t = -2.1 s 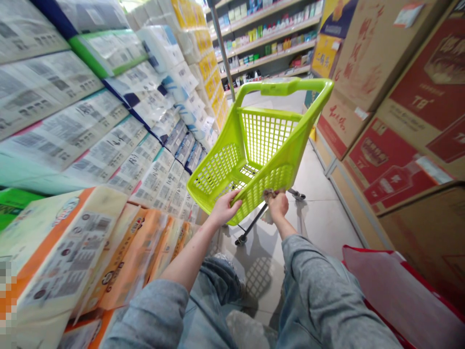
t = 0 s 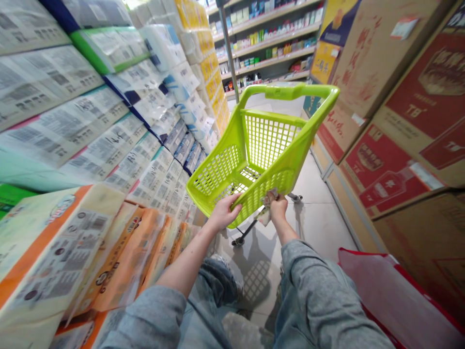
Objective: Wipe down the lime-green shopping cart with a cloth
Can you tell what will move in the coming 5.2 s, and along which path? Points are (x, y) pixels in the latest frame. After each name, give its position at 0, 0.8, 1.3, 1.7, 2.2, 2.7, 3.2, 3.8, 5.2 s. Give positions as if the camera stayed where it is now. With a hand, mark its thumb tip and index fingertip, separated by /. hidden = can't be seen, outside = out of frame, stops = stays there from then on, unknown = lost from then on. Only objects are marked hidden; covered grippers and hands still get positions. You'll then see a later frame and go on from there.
gray patterned cloth: (267, 206) (273, 202) (275, 199) (274, 202) (268, 196) (261, 206) (260, 195) (256, 205) (273, 197)
left hand: (241, 206)/(246, 194) (243, 206)/(248, 194) (244, 205)/(249, 193) (244, 206)/(248, 192) (249, 205)/(252, 191) (246, 203)/(253, 191) (247, 190)/(247, 178) (232, 183)/(236, 176) (233, 189)/(240, 182)
right hand: (270, 193)/(270, 195) (276, 189)/(275, 191) (278, 186)/(278, 189) (275, 187)/(276, 187) (274, 185)/(276, 182) (265, 193)/(266, 187) (260, 192)/(255, 181) (258, 199)/(253, 186) (259, 175)/(265, 182)

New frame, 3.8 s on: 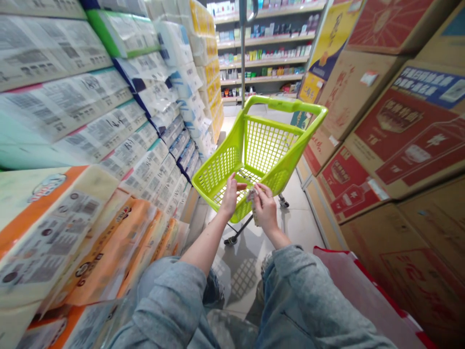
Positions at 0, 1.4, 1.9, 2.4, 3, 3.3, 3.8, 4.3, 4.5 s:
lime-green shopping cart: (254, 162) (250, 165) (251, 171) (250, 174) (248, 173) (243, 176) (230, 176) (222, 178) (222, 180)
gray patterned cloth: (253, 201) (266, 196) (266, 198) (246, 209) (241, 225) (259, 233) (265, 224) (261, 218) (270, 230)
left hand: (232, 179)/(235, 174) (234, 184)/(238, 180) (227, 203)/(224, 208) (225, 207)/(221, 215) (230, 214)/(227, 219) (240, 220)/(235, 224) (240, 233)/(235, 230) (236, 229)/(227, 235) (236, 228)/(227, 234)
right hand: (255, 195)/(251, 184) (255, 175)/(260, 183) (258, 178)/(261, 187) (246, 199)/(247, 207) (238, 213)/(243, 223) (247, 214)/(252, 223) (251, 208)/(256, 218) (253, 208)/(256, 217) (245, 212)/(246, 219)

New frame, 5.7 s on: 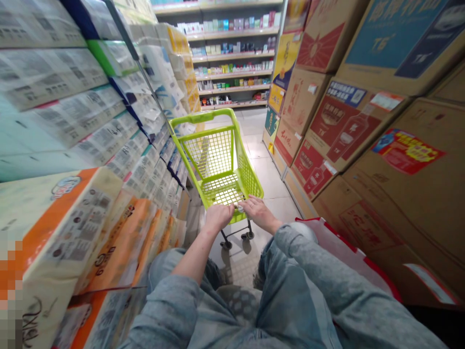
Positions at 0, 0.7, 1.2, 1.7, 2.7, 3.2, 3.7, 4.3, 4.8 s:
gray patterned cloth: (243, 207) (260, 199) (263, 190) (252, 201) (246, 207) (252, 201) (247, 202) (248, 190) (248, 186)
left hand: (233, 205)/(226, 214) (236, 204)/(229, 212) (237, 200)/(232, 208) (233, 198)/(228, 205) (231, 196)/(227, 204) (232, 195)/(226, 204) (231, 196)/(226, 204) (233, 196)/(227, 204) (230, 195)/(223, 202)
right hand: (243, 210)/(237, 206) (266, 198)/(260, 191) (263, 198)/(263, 194) (252, 199)/(250, 197) (241, 192)/(243, 193) (248, 184)/(249, 187) (248, 189)/(245, 183) (246, 185)/(248, 189) (244, 183)/(248, 185)

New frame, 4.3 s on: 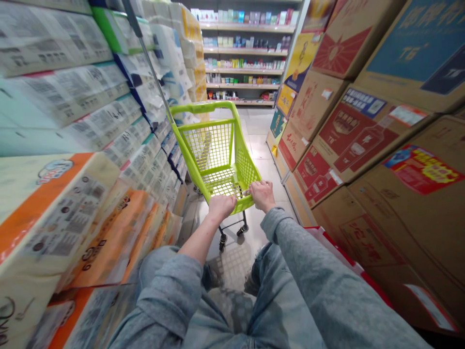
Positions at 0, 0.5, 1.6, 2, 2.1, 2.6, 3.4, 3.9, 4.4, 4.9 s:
gray patterned cloth: (251, 192) (253, 188) (243, 198) (245, 196) (252, 194) (255, 192) (244, 201) (261, 195) (254, 201) (245, 208)
right hand: (250, 187)/(251, 191) (248, 184)/(252, 187) (245, 198)/(241, 194) (248, 195)/(245, 192) (256, 193)/(252, 190) (254, 197)/(253, 190) (245, 203)/(246, 196) (260, 196)/(263, 192) (254, 202)/(255, 198) (245, 211)/(244, 201)

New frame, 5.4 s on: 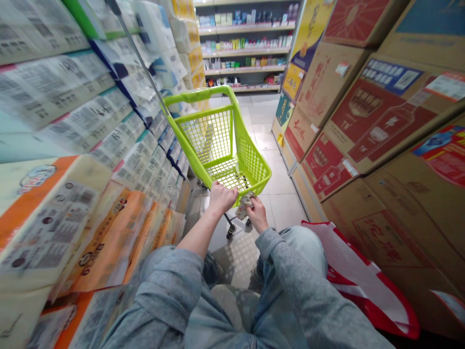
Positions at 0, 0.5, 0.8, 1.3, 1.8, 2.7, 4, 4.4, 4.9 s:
lime-green shopping cart: (219, 151) (219, 152) (219, 150) (219, 151) (219, 150) (217, 151) (219, 153) (223, 158) (230, 160)
gray patterned cloth: (245, 205) (254, 200) (256, 204) (257, 201) (254, 199) (251, 191) (243, 198) (257, 198) (274, 197)
left hand: (237, 188)/(230, 197) (238, 188)/(231, 196) (238, 187)/(230, 197) (238, 188)/(230, 196) (238, 188)/(230, 196) (237, 189)/(231, 197) (238, 191)/(235, 196) (250, 193)/(248, 194) (241, 186)/(237, 183)
right hand: (248, 206)/(244, 204) (255, 204)/(250, 197) (260, 207)/(255, 201) (259, 204)/(256, 201) (252, 202)/(250, 199) (249, 196)/(247, 187) (241, 195)/(241, 192) (253, 186)/(254, 190) (269, 183)/(269, 190)

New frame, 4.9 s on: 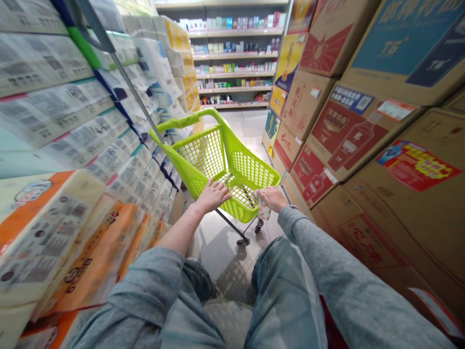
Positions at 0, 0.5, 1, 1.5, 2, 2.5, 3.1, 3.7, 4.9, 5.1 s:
lime-green shopping cart: (220, 172) (216, 172) (208, 172) (200, 173) (197, 172) (202, 168) (199, 169) (195, 169) (194, 174) (193, 174)
gray patterned cloth: (262, 206) (257, 205) (246, 202) (253, 198) (261, 187) (264, 187) (254, 199) (260, 185) (227, 185) (209, 187)
left hand: (231, 196)/(227, 193) (237, 198)/(229, 192) (243, 196)/(232, 192) (239, 193)/(232, 194) (241, 191)/(231, 193) (243, 184)/(235, 186) (242, 183)/(233, 186) (240, 186)/(233, 184) (197, 183)/(193, 185) (197, 183)/(193, 185)
right hand: (257, 192)/(258, 199) (255, 193)/(254, 197) (245, 193)/(250, 197) (251, 186)/(251, 189) (268, 178)/(261, 178) (269, 185)/(268, 182) (258, 195)/(257, 196) (263, 185)/(266, 179) (228, 182)/(228, 182) (211, 183)/(211, 183)

